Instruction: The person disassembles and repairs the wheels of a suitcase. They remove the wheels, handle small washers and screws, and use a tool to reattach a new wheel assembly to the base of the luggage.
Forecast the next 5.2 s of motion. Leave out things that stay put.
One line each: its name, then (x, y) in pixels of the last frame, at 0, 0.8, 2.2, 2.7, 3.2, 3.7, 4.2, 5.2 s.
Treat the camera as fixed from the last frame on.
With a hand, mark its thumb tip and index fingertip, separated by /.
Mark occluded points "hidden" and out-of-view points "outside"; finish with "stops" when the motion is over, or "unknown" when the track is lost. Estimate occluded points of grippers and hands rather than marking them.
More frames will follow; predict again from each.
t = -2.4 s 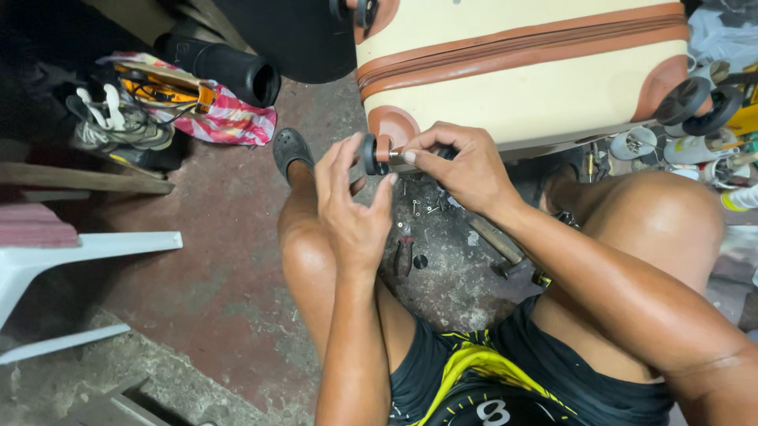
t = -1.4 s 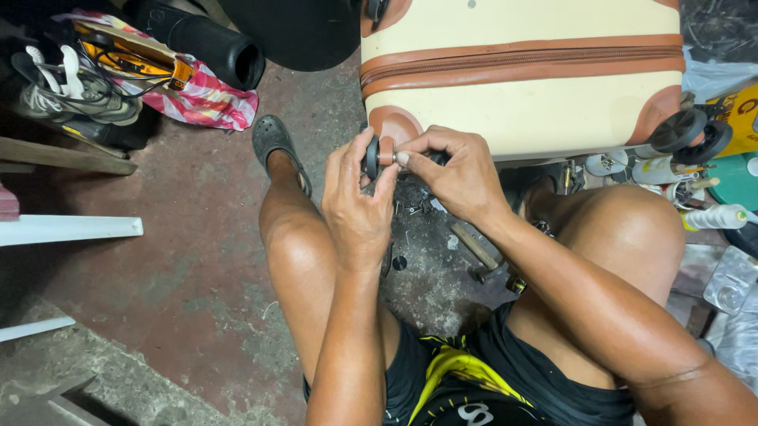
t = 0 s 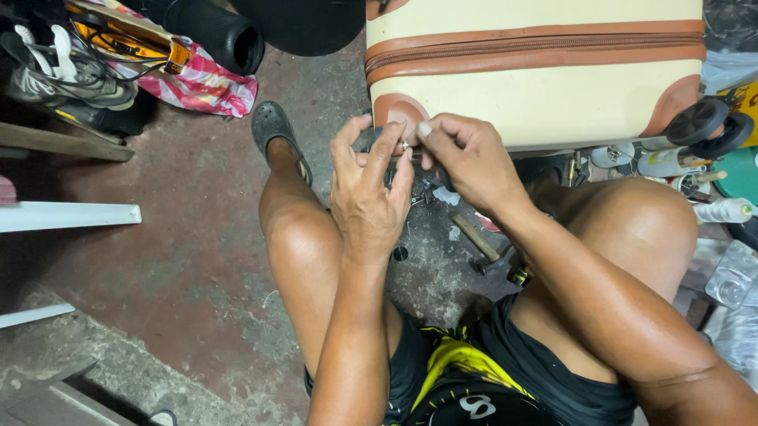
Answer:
black spoked suitcase wheel: (429, 162) (440, 137) (416, 145) (415, 143) (417, 145) (431, 132) (449, 167) (450, 156)
black caster wheel with axle bolt: (388, 169) (395, 163) (391, 154) (390, 151) (392, 156) (392, 161) (394, 151) (394, 150)
right hand: (422, 133)/(413, 147) (448, 136)/(448, 110) (423, 145)/(415, 134) (423, 135)/(417, 136) (432, 150)/(423, 128) (440, 137)/(435, 99) (447, 134)/(422, 148) (423, 154)/(418, 134)

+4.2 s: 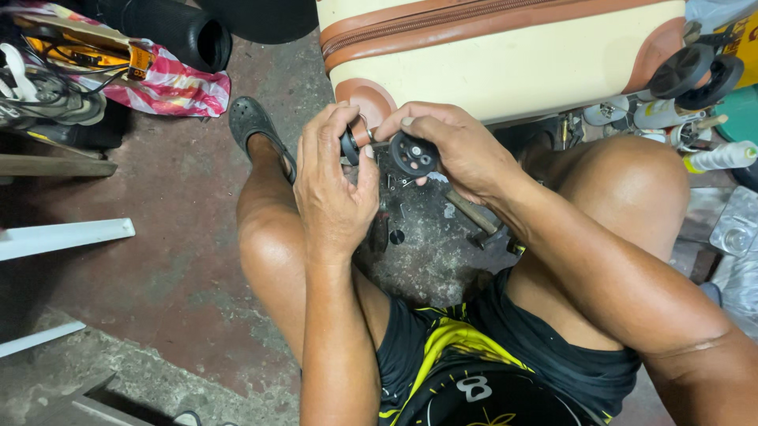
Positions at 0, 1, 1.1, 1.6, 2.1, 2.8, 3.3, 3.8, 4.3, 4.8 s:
black spoked suitcase wheel: (413, 153) (411, 142) (410, 142) (418, 140) (419, 142) (423, 144) (418, 165) (423, 161) (431, 163) (418, 165)
left hand: (363, 152)/(348, 107) (367, 154)/(348, 106) (367, 151)/(349, 103) (365, 153)/(347, 106) (363, 152)/(328, 119) (356, 150)/(332, 125) (372, 146)/(337, 118) (366, 145)/(328, 111) (392, 193)/(375, 161) (410, 183)/(399, 170)
right hand: (406, 118)/(382, 135) (382, 143)/(374, 123) (381, 143)/(375, 125) (385, 144)/(378, 128) (385, 143)/(377, 128) (388, 146)/(367, 131) (391, 131)/(377, 128) (401, 125)/(376, 129) (429, 130)/(400, 125) (426, 156)/(397, 130)

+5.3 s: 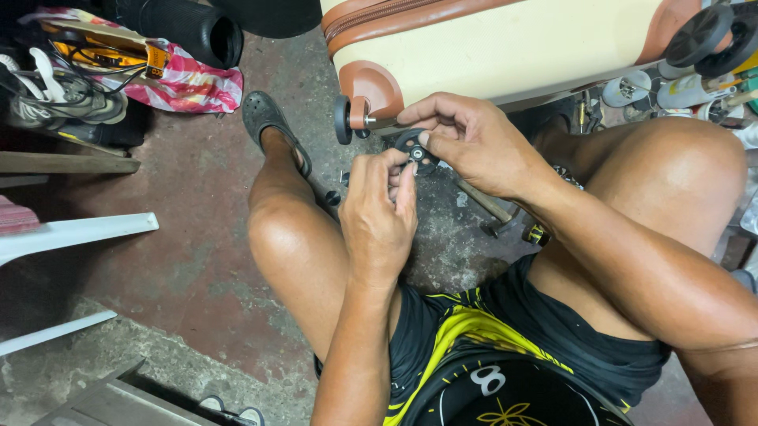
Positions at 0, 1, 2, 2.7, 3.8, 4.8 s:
black spoked suitcase wheel: (417, 150) (380, 112) (373, 111) (367, 108) (365, 117) (388, 73)
black caster wheel with axle bolt: (343, 120) (333, 121) (332, 125) (325, 120) (318, 116) (330, 104)
left hand: (410, 166)/(401, 158) (348, 143)/(341, 140) (351, 148)/(342, 146) (344, 144)/(333, 141) (333, 141)/(319, 140) (360, 152)/(357, 149)
right hand: (427, 144)/(401, 122) (383, 104)/(385, 84) (379, 106)/(379, 86) (378, 114)/(375, 87) (376, 130)/(379, 104) (413, 67)/(412, 26)

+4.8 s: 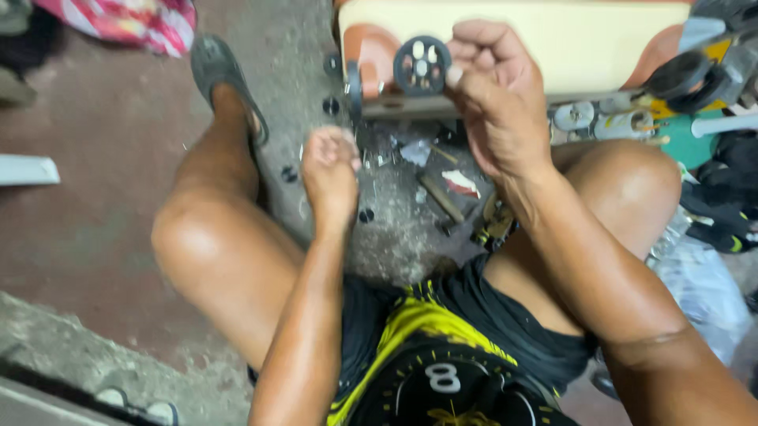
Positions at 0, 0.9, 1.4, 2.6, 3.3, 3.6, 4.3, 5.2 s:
black spoked suitcase wheel: (422, 66) (485, 95) (455, 101) (406, 97) (392, 86) (386, 92) (387, 90) (380, 81)
black caster wheel with axle bolt: (353, 88) (353, 88) (353, 88) (353, 88) (340, 84) (333, 82) (330, 78) (339, 80)
left hand: (347, 141)/(346, 137) (358, 175)/(356, 182) (391, 164)/(394, 161) (362, 131)/(310, 102) (369, 100)/(328, 72) (361, 97)/(325, 69) (354, 95)/(312, 53) (356, 93)/(310, 57)
right hand: (452, 67)/(459, 26) (511, 102)/(514, 70) (477, 117)/(472, 82) (416, 127)/(403, 72) (409, 112)/(393, 60) (400, 116)/(383, 64) (403, 118)/(389, 62) (389, 114)/(382, 48)

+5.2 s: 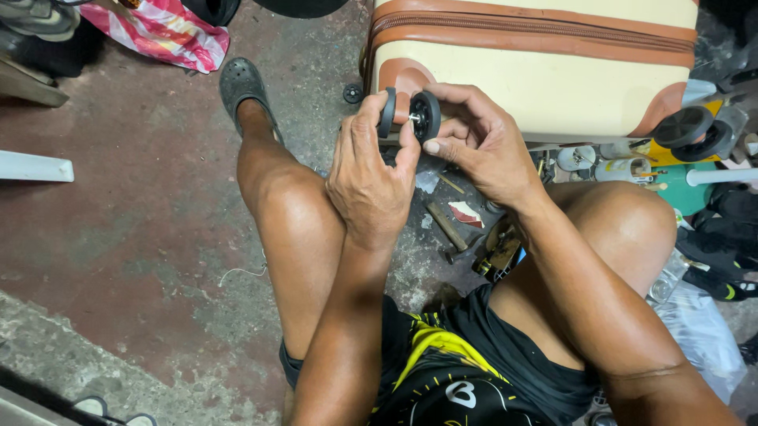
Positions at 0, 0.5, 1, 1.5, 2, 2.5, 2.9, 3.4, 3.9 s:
black spoked suitcase wheel: (424, 117) (429, 114) (430, 109) (435, 109) (435, 101) (431, 106) (438, 104) (437, 98) (435, 104)
black caster wheel with axle bolt: (387, 111) (395, 103) (404, 98) (410, 101) (410, 97) (410, 110) stops
left hand: (407, 125)/(379, 91) (409, 122)/(388, 95) (407, 115)/(385, 107) (409, 112)/(388, 106) (405, 110)/(382, 101) (405, 107)/(372, 84) (413, 110)/(379, 88) stops
right hand: (430, 146)/(429, 90) (432, 139)/(433, 89) (433, 132)/(440, 88) (438, 134)/(445, 85) (436, 129)/(441, 81) (428, 136)/(440, 84) (434, 133)/(445, 80) (437, 126)/(444, 73) (433, 133)/(443, 79)

